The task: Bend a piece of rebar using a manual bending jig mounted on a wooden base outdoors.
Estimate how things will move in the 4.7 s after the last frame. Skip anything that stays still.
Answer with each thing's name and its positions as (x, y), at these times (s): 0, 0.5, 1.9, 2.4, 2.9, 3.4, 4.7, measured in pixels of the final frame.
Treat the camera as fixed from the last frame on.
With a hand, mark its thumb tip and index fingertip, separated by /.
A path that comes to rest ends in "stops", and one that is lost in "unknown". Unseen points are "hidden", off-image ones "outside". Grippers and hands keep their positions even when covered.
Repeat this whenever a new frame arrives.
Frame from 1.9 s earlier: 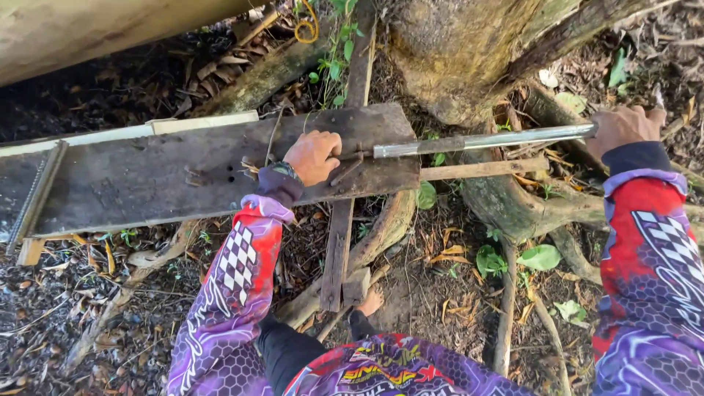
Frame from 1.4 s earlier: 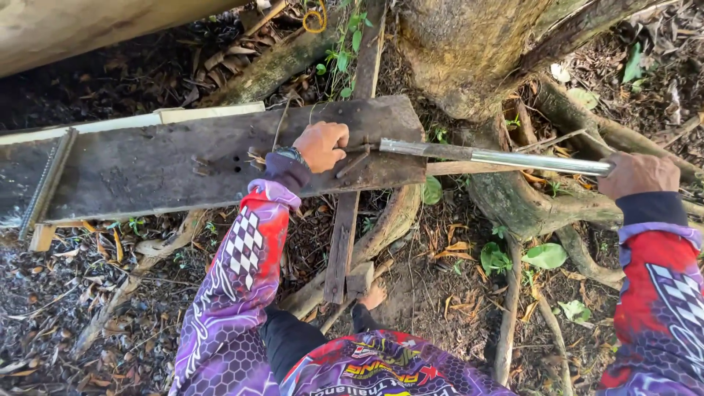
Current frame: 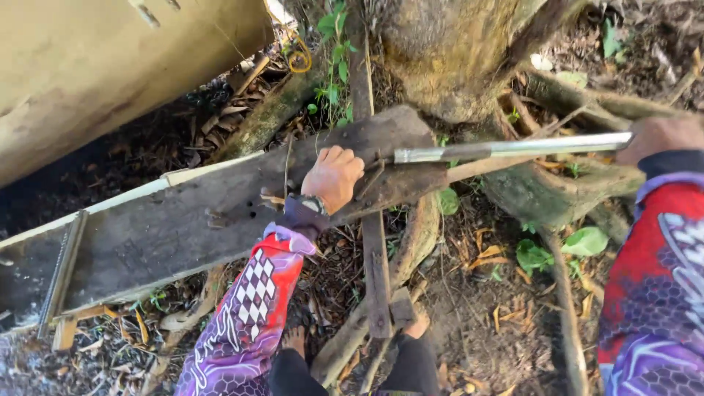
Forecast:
long silver metal pipe: (526, 147) (454, 234) hidden (413, 299) (429, 291) (406, 275) (457, 210)
thin bent rusty rebar piece: (373, 164) (378, 121) (360, 146) (364, 141) (363, 137) (370, 140) (349, 142)
left hand: (359, 176)/(356, 173) (358, 123)/(360, 111) (350, 148)/(346, 149) (353, 151)/(349, 142) (352, 140)/(350, 133) (357, 139)/(358, 135) (349, 148)/(327, 118)
right hand: (618, 150)/(635, 143) (482, 344)/(503, 363) unknown

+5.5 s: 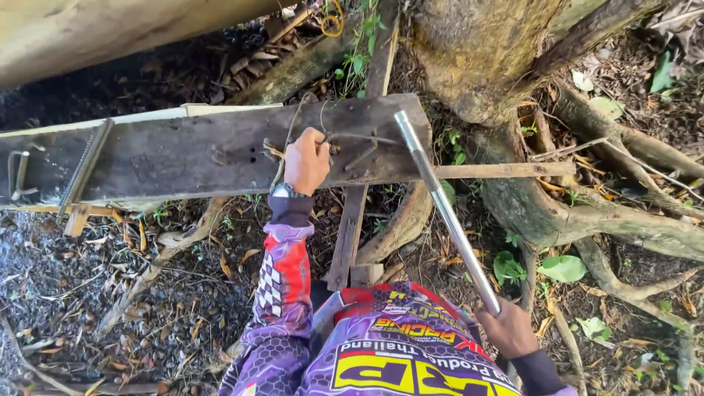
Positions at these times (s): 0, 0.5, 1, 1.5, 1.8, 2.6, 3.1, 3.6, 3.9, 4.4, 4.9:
long silver metal pipe: (452, 222) (471, 224) (490, 218) (547, 197) (529, 172) (513, 169) (515, 180) (521, 168) (521, 175) (518, 175) (496, 205)
thin bent rusty rebar piece: (345, 136) (344, 139) (355, 143) (356, 144) (356, 146) (355, 142) (349, 146) (347, 146) (348, 147) (348, 144) (333, 121)
left hand: (326, 143)/(321, 142) (320, 147)/(316, 148) (335, 167)/(327, 151) (339, 175)/(327, 156) (338, 176)/(326, 157) (338, 174)/(325, 160) (333, 171)/(323, 143) (330, 171)/(323, 149) (327, 160)/(321, 153) (327, 158)/(320, 150) (319, 131)/(308, 120)
right hand: (480, 312)/(484, 311) (497, 318)/(506, 319) (509, 298)/(523, 301) (643, 231)/(654, 233) (621, 190)/(630, 189) (603, 194)/(616, 184) (601, 206)/(616, 193) (611, 187)/(627, 182) (613, 202)/(632, 197) (611, 199)/(628, 202) (547, 290)/(568, 306)

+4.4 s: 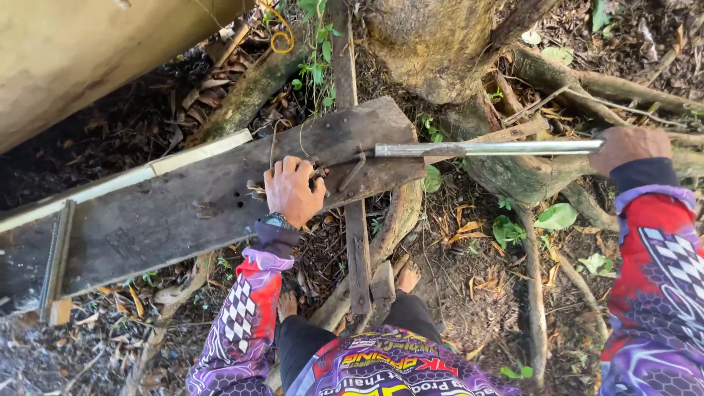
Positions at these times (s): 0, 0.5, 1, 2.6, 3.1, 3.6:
long silver metal pipe: (500, 148) (488, 184) (434, 227) hidden (354, 264) (376, 259)
thin bent rusty rebar piece: (338, 162) (318, 141) (321, 130) (314, 165) (314, 155) (338, 124)
left hand: (319, 181)/(311, 174) (304, 155)/(290, 146) (304, 151)/(287, 123) (288, 181)/(293, 162) (290, 157)/(299, 142) (331, 137)/(329, 133)
right hand: (592, 154)/(608, 153) (557, 254)/(578, 264) (449, 352)/(448, 351) unknown

